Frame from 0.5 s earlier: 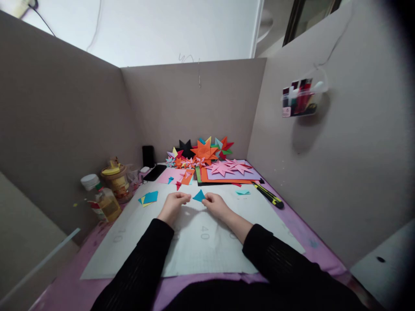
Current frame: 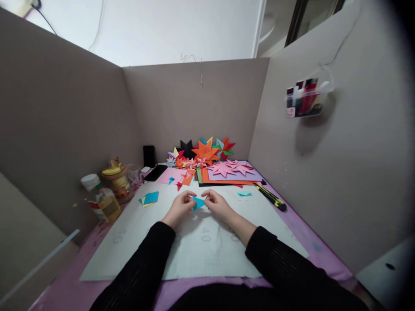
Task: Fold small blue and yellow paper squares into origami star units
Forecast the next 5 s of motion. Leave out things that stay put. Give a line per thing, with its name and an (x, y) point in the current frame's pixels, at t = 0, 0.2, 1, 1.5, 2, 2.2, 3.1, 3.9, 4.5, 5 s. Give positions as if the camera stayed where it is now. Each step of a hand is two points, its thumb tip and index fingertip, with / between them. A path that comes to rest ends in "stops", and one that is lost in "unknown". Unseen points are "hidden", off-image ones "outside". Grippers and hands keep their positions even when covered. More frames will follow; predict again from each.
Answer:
blue folded origami paper: (198, 203) (201, 206) (202, 198) (202, 196) (204, 194) (205, 193) (202, 202) (194, 195) (201, 198) (204, 201)
left hand: (197, 203)/(197, 197) (202, 211)/(202, 202) (199, 201)/(200, 198) (200, 200)/(198, 201) (200, 198)/(192, 196) (198, 199)/(193, 194) (202, 203)/(201, 206) (193, 196)/(194, 200) (197, 198)/(197, 202) (198, 201)/(199, 200)
right hand: (206, 202)/(202, 197) (207, 199)/(206, 197) (204, 201)/(204, 201) (204, 198)/(206, 198) (205, 196)/(214, 192) (208, 194)/(216, 191) (203, 206)/(206, 197) (207, 198)/(209, 192) (205, 201)/(202, 197) (207, 199)/(203, 196)

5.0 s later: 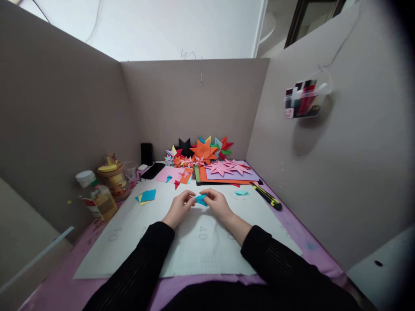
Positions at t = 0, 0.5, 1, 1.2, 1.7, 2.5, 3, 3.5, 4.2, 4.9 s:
right hand: (204, 197)/(200, 194) (204, 191)/(201, 196) (199, 197)/(199, 198) (201, 197)/(201, 197) (201, 199)/(201, 199) (201, 199)/(201, 200) (202, 201)/(201, 203) (203, 199)/(203, 199) (202, 198)/(202, 201) (201, 198)/(203, 193)

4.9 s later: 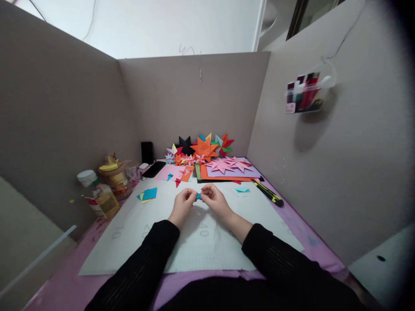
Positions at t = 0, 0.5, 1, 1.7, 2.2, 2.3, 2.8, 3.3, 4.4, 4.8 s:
left hand: (196, 193)/(197, 197) (200, 196)/(196, 194) (201, 201)/(196, 192) (199, 198)/(197, 196) stops
right hand: (202, 195)/(203, 190) (203, 194)/(206, 190) (205, 192)/(209, 189) (203, 196)/(201, 194) (201, 196)/(200, 195) (201, 196)/(200, 195) (202, 197)/(199, 196) (201, 198)/(198, 198) (203, 197)/(201, 200) (203, 197)/(202, 201)

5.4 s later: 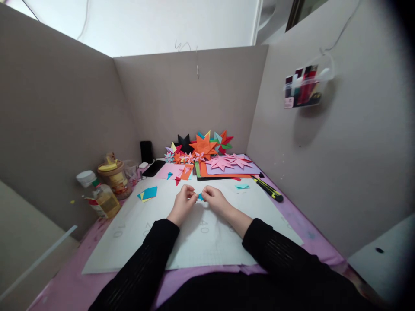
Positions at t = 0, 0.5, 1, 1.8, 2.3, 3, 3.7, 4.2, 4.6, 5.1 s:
blue folded origami paper: (200, 197) (200, 197) (201, 197) (200, 195) (199, 196) (201, 194) (184, 173) (172, 174) (164, 174) (164, 174)
left hand: (198, 195)/(194, 192) (196, 195)/(193, 189) (200, 196)/(199, 201) (199, 194)/(198, 199) (192, 188)/(191, 192) (197, 194)/(197, 197) (191, 203)/(195, 206) (146, 194)/(146, 192) (144, 199)/(144, 195) (144, 202)/(143, 195)
right hand: (203, 194)/(204, 197) (203, 194)/(205, 197) (201, 196)/(204, 199) (201, 193)/(200, 191) (202, 199)/(203, 190) (203, 192)/(207, 196) (186, 172)/(189, 176) unknown

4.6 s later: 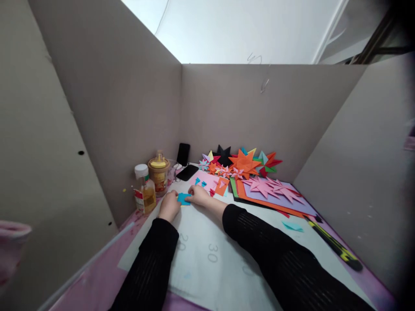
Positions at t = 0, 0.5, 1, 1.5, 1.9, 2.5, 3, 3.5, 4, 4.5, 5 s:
blue paper square: (184, 199) (185, 199) (219, 216) (240, 219) (243, 217) (244, 219) (244, 217) (244, 218) (244, 219) (247, 219) (248, 218)
left hand: (179, 202)/(178, 197) (178, 205)/(178, 197) (217, 210)/(216, 202) (238, 215)/(236, 210) (243, 217)/(238, 212) (244, 217)/(240, 212) (248, 221)/(242, 216) (247, 220)/(242, 218) (247, 220)/(242, 219) (245, 218)/(241, 218) (246, 222)/(245, 225)
right hand: (186, 199)/(189, 195) (188, 200)/(188, 193) (225, 210)/(224, 203) (249, 222)/(245, 219) (252, 218)/(250, 218) (251, 219)/(254, 222) (250, 218)/(252, 214) (250, 217)/(250, 220) (250, 217)/(250, 220) (253, 217)/(253, 220) (248, 221)/(248, 219)

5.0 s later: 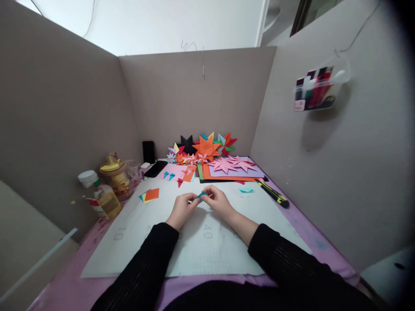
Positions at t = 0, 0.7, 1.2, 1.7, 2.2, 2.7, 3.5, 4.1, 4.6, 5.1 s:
blue paper square: (201, 196) (198, 194) (201, 202) (192, 198) (199, 206) (190, 194) (200, 199) (194, 195) (198, 205) (197, 204)
left hand: (200, 200)/(201, 203) (198, 196)/(197, 202) (202, 199)/(201, 202) (189, 190)/(189, 195) (198, 197)/(197, 200) (186, 188)/(186, 192) (199, 195)/(198, 194) (194, 200)/(192, 194) (192, 214)/(203, 215) unknown
right hand: (202, 198)/(203, 197) (208, 189)/(210, 191) (202, 197)/(205, 199) (203, 196)/(204, 198) (200, 200)/(201, 205) (204, 197)/(205, 198) (204, 195)/(208, 199) (202, 204)/(196, 203) (204, 208)/(202, 211) (202, 204)/(202, 206)

